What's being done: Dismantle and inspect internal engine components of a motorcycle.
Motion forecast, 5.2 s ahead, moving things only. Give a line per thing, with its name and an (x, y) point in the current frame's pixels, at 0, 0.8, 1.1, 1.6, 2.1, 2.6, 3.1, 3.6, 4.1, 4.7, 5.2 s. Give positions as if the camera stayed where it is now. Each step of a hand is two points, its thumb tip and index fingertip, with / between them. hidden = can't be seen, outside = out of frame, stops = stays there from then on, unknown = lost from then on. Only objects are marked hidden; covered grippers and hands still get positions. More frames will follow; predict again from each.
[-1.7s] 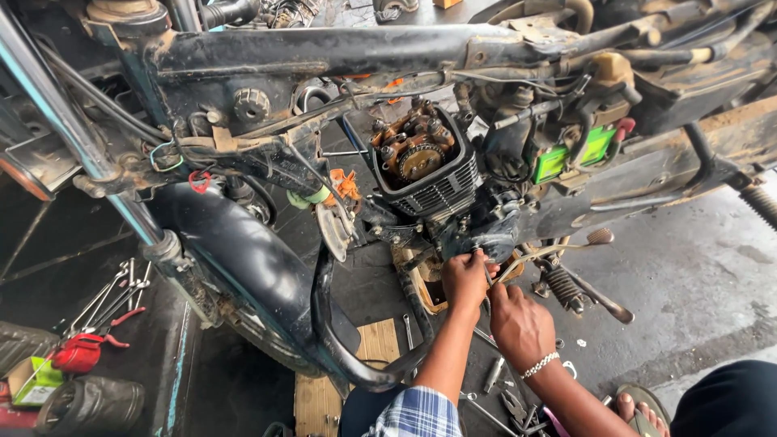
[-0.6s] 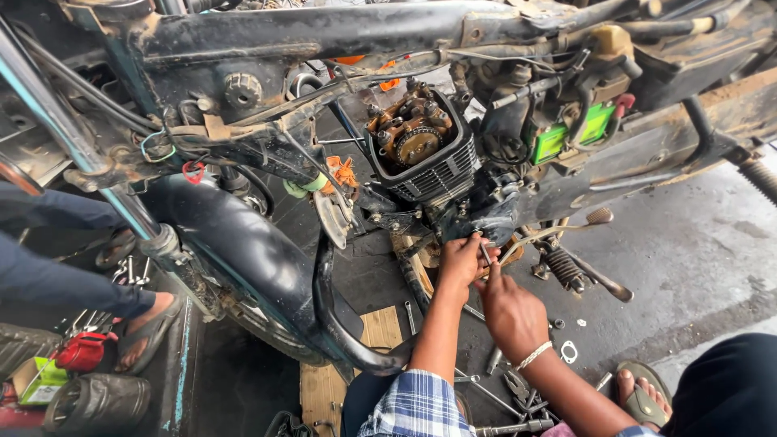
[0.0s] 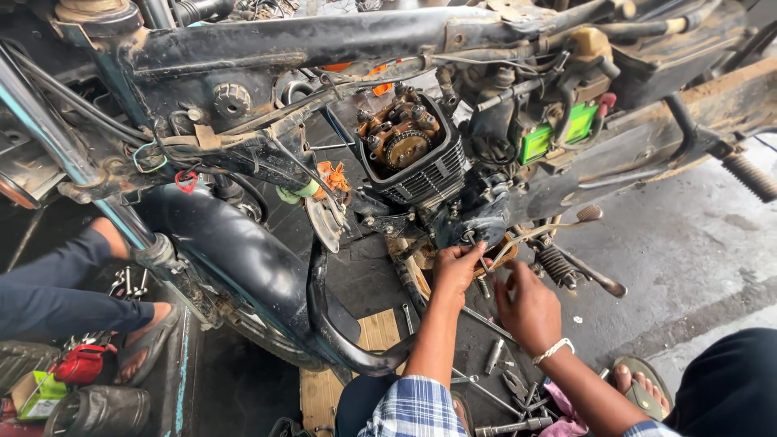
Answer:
left hand: (483, 244)/(484, 255) (486, 241)/(486, 255) (484, 237)/(489, 252) (477, 240)/(486, 246) (477, 241)/(485, 245) (476, 239)/(487, 247) (479, 238)/(489, 246) (498, 267)/(495, 266) (473, 247)/(483, 253) (473, 243)/(480, 245) (473, 238)/(481, 234)
right hand: (494, 279)/(507, 267) (498, 272)/(501, 258) (507, 256)/(496, 268) (484, 276)/(505, 292) (485, 274)/(499, 290) (514, 255)/(495, 283) (512, 255)/(498, 280) (498, 255)/(508, 253) (500, 231)/(501, 233) (484, 265)/(469, 243) (449, 264)/(454, 260)

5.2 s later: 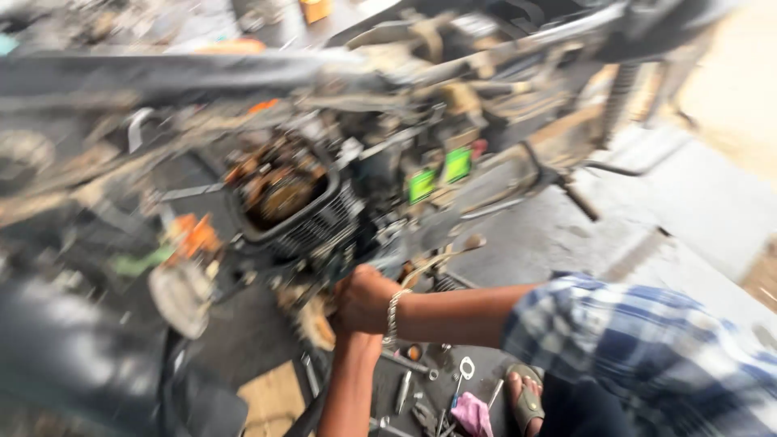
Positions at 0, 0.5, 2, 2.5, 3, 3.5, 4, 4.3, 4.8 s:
right hand: (372, 293)/(377, 288) (398, 271)/(391, 259) (393, 269)/(392, 255) (390, 275)/(387, 256) (409, 291)/(407, 270) (452, 234)/(422, 267) (446, 245)/(418, 252) (409, 266)/(402, 262) (400, 257)/(397, 254)

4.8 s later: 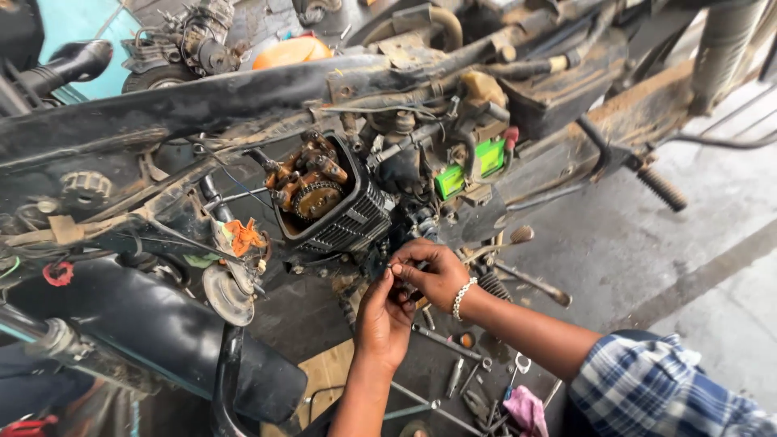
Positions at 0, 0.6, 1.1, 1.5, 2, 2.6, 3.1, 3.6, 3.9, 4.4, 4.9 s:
left hand: (386, 274)/(393, 271) (464, 354)/(461, 331) (467, 368)/(458, 349) (448, 370)/(435, 343) (451, 373)/(437, 347) (449, 379)/(432, 348) (450, 383)/(433, 354) (451, 385)/(436, 358) stops
right hand: (395, 267)/(392, 265) (391, 200)/(381, 189) (394, 196)/(389, 184) (390, 196)/(384, 184) (388, 200)/(380, 185) (388, 199)/(379, 185) (387, 199)/(377, 185) (385, 197)/(379, 186) (389, 202)/(380, 185) stops

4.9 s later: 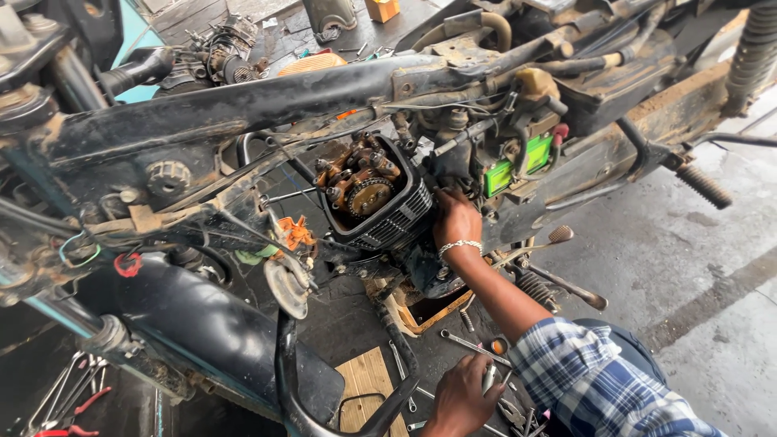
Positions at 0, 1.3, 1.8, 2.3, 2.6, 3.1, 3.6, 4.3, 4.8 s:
left hand: (503, 386)/(487, 363) (469, 223)/(465, 208) (445, 195)/(439, 192) (451, 188)/(447, 195) (454, 185)/(448, 194) (445, 189)/(440, 192) (452, 188)/(447, 189) (451, 185)/(451, 196) (453, 188)/(451, 195)
right hand: (446, 209)/(435, 190) (484, 254)/(484, 254) (544, 342)/(530, 323) (557, 337)/(534, 311) (556, 341)/(533, 318) (553, 342)/(526, 318) (551, 338)/(524, 317) (545, 319)/(521, 303) (550, 319)/(518, 306)

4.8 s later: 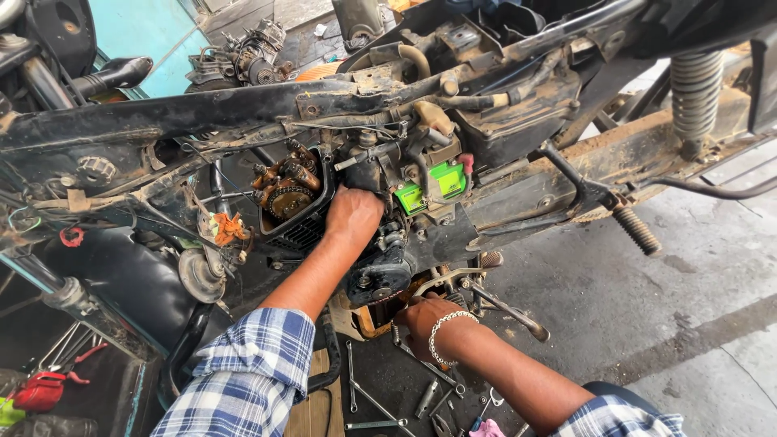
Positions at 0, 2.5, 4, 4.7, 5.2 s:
right hand: (419, 340)/(398, 324) outside (496, 244)/(505, 232) (405, 359)/(409, 339) (403, 363)/(408, 347)

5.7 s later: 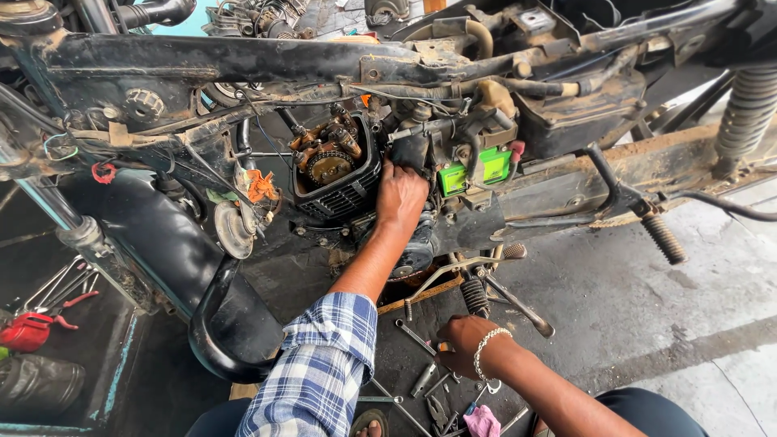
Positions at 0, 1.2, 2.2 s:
right hand: (437, 362)/(450, 352) (437, 376)/(428, 345) (427, 375)/(430, 354)

